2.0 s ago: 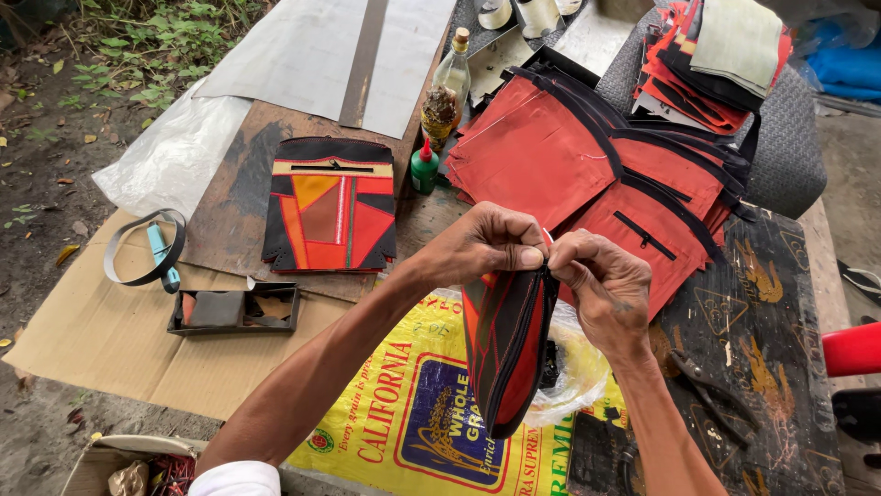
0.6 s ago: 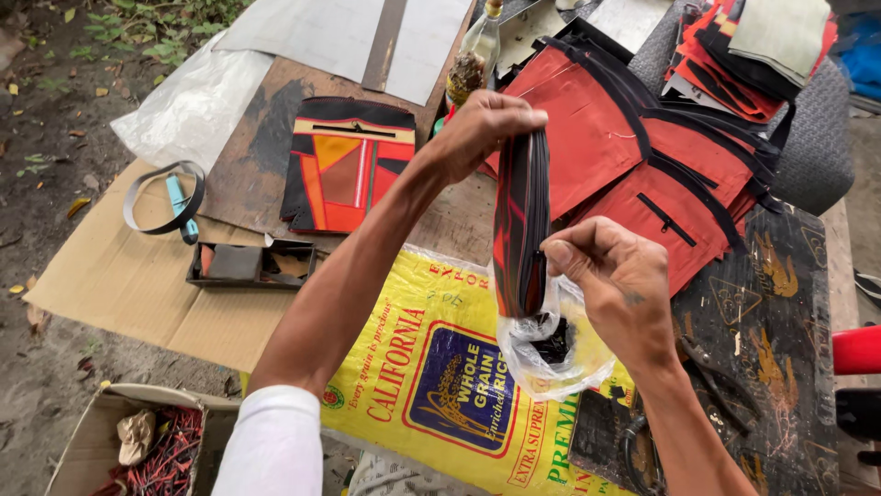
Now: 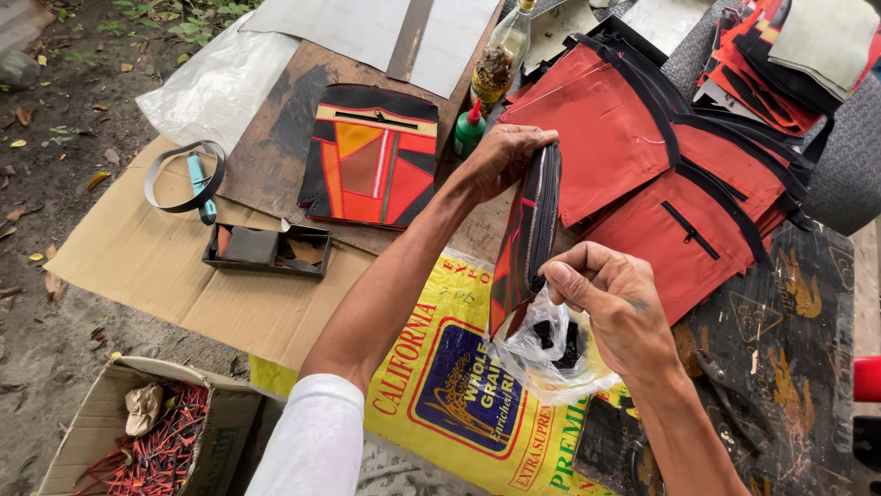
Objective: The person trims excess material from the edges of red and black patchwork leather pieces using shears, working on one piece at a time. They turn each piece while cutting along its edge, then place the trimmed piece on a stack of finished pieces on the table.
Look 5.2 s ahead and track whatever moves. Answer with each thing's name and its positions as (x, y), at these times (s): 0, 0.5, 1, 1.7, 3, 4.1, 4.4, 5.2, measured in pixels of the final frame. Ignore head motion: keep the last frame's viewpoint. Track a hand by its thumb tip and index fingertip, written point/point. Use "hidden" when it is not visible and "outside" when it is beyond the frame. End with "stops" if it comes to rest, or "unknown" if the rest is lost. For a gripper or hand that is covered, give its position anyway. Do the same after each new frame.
patchwork leather pouch piece with white zipper strip: (526, 237) (523, 240) (524, 240) (515, 326) (522, 258) (516, 314) stops
left hand: (549, 134)/(543, 146) (546, 139)/(538, 149) (549, 132)/(541, 153) (546, 231)/(532, 247) (566, 242)/(574, 231) (551, 262)/(553, 260) (563, 262)/(569, 261) (568, 270)/(573, 268)
right hand: (556, 269)/(550, 272) (547, 265)/(542, 268) (550, 289)/(549, 283) (523, 435)/(530, 434) (573, 268)/(600, 221) (580, 278)/(578, 253) (588, 259)/(573, 246) (585, 245)/(573, 258)

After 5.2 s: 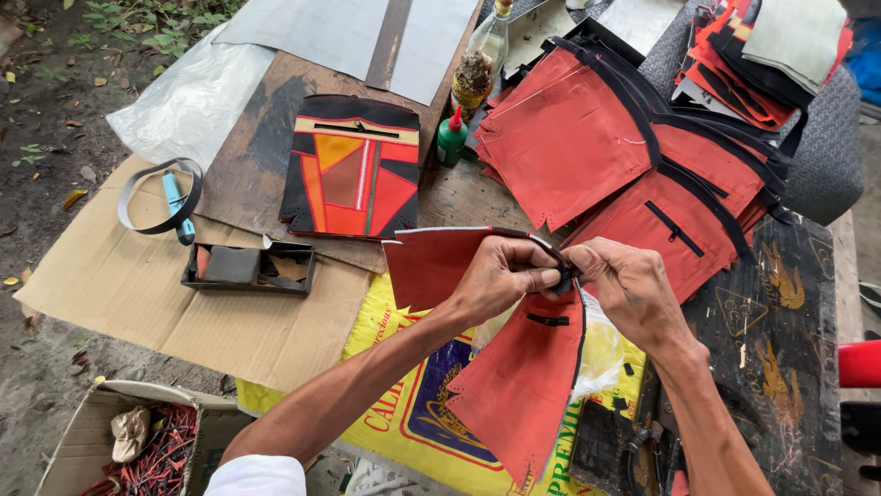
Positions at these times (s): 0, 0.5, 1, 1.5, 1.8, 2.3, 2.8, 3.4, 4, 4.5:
patchwork leather pouch piece with white zipper strip: (509, 324) (510, 329) (496, 310) (484, 301) (486, 294) (483, 294) (495, 278) (497, 279) (495, 283) (494, 289)
left hand: (556, 274)/(561, 271) (559, 280)/(560, 280) (547, 254)/(547, 247) (552, 259)/(556, 246) (552, 266)/(559, 248) (529, 245)/(558, 255) (493, 244)/(502, 230) (495, 243)/(503, 232) (494, 248)/(504, 237) (544, 261)/(547, 228)
right hand: (571, 250)/(560, 262) (573, 253)/(573, 256) (570, 263)/(562, 240) (563, 264)/(562, 242) (563, 261)/(565, 241) (563, 250)/(567, 240) (571, 248)/(573, 238) (576, 255)/(576, 250) (574, 255)/(573, 257) (566, 250)/(566, 249)

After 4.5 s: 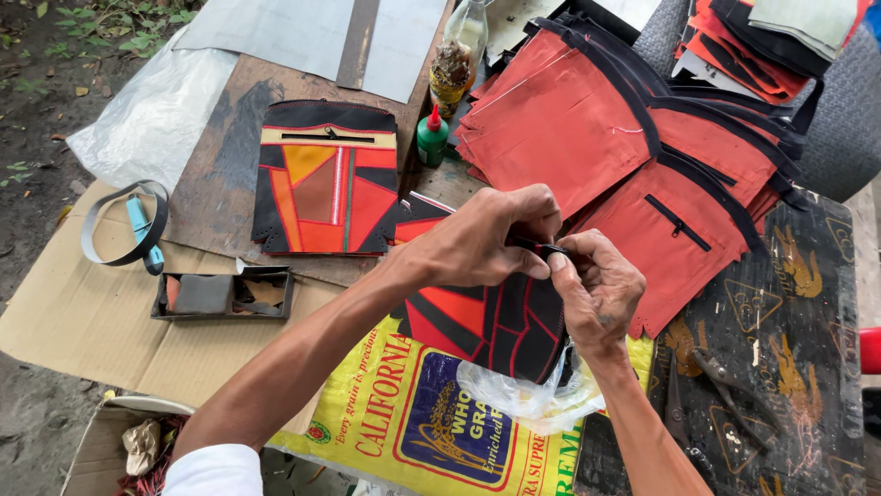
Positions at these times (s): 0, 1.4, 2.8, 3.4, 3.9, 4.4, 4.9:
patchwork leather pouch piece with white zipper strip: (482, 306) (435, 253) (318, 176) stops
red-lined patchwork leather piece with tan zipper strip: (611, 182) (611, 182) (611, 182) (601, 195) (631, 193) (487, 324) (481, 328)
left hand: (536, 271)/(536, 235) (383, 227)/(392, 192) (399, 132)/(401, 164) (523, 147)/(521, 80) (526, 90)/(529, 75) (381, 262)/(377, 238) (476, 272)/(480, 254)
right hand: (560, 255)/(559, 254) (533, 204)/(524, 196) (612, 251)/(612, 268) (673, 262)/(740, 227) (813, 213)/(859, 223) (616, 270)/(638, 254) (649, 491)/(686, 464)

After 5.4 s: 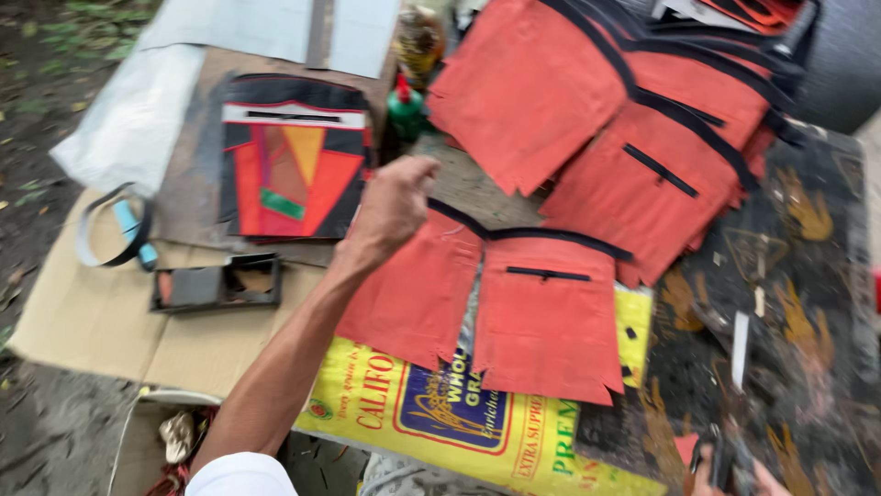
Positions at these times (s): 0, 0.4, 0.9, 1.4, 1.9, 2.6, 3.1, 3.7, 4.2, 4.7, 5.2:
red-lined patchwork leather piece with tan zipper strip: (476, 300) (481, 301) (495, 295) (506, 310) (509, 310) (494, 314) (480, 318) (478, 319) (480, 320) (481, 318) (488, 321)
large black-handled shears: (730, 420) (569, 348) (514, 252) (493, 238) (492, 234) (633, 262) (710, 377) (688, 353) (681, 333) (684, 331) (695, 304)
left hand: (428, 178)/(433, 167) (373, 211)/(360, 210) (391, 205)/(395, 193) (405, 215)/(410, 205) (409, 219)/(414, 209) (381, 213)/(363, 170) (603, 263)/(599, 254) (613, 245)/(606, 247) (619, 248)/(608, 251) (619, 247)/(608, 248) (626, 238)/(610, 243)
right hand: (689, 404)/(708, 394) (542, 378)/(552, 379) (532, 265)/(551, 253) (511, 245)/(528, 235) (510, 242)/(525, 233) (611, 280)/(637, 285) (682, 368)/(715, 378) (674, 377)/(716, 369) (679, 357)/(711, 353) (688, 353)/(715, 367) (652, 327)/(659, 316)

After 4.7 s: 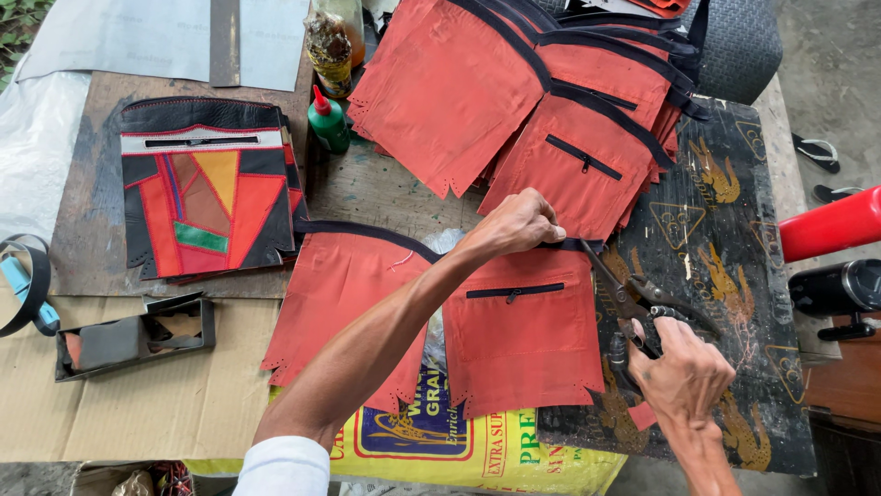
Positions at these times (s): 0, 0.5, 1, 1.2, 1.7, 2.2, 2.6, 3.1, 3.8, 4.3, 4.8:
red-lined patchwork leather piece with tan zipper strip: (438, 321) (445, 323) (455, 308) (532, 188) (510, 209) (512, 209) (507, 210) (510, 204) stops
large black-handled shears: (626, 306) (633, 279) (652, 264) (767, 248) (645, 285) (585, 303) (562, 317) (524, 295) (509, 248) stops
left hand: (558, 234)/(550, 235) (562, 224)/(549, 231) (365, 237)/(379, 226) (375, 134)/(395, 116) (414, 275)/(434, 248) (370, 214)/(386, 212) (361, 245)/(395, 191) (397, 249)/(416, 186) (405, 221)/(424, 164) stops
right hand: (633, 326)/(658, 335) (597, 306)/(603, 294) (612, 298)/(625, 278) (714, 221)/(743, 218) (606, 293)/(620, 287) (554, 328)/(565, 320) (541, 340)/(559, 327) (517, 331)/(541, 311) (527, 265)/(539, 242) (531, 249)/(541, 231) (531, 244)/(544, 240)

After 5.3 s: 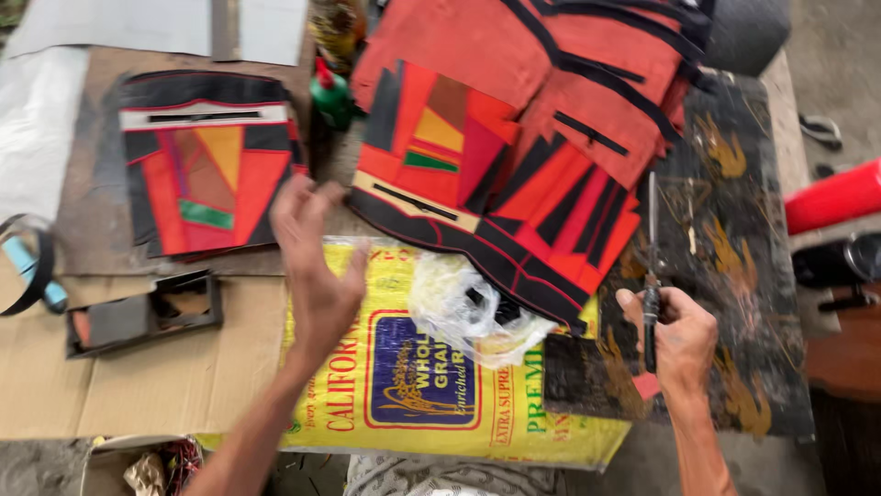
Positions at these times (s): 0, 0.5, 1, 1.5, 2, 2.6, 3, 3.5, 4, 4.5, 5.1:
large black-handled shears: (650, 282) (605, 288) (669, 278) (735, 402) (711, 362) (708, 358) (741, 307) (679, 272) (655, 274) (655, 285) (707, 408)
left hand: (357, 254)/(332, 209) (507, 312)/(487, 273) (579, 324)/(563, 283) (596, 311)/(569, 271) (597, 312)/(571, 270) (596, 314)/(573, 274) (596, 317)/(583, 283) (421, 224)/(389, 218) (376, 215)/(358, 190) (469, 274)/(481, 263) (601, 322)/(605, 315)
right hand: (624, 295)/(635, 304) (583, 304)/(597, 318) (633, 297)/(636, 299) (759, 403)/(795, 399) (746, 371)/(773, 371) (746, 365)/(777, 379) (702, 324)/(703, 327) (640, 293)/(652, 285) (626, 296)/(638, 286) (629, 308)/(629, 309) (676, 410)/(663, 434)

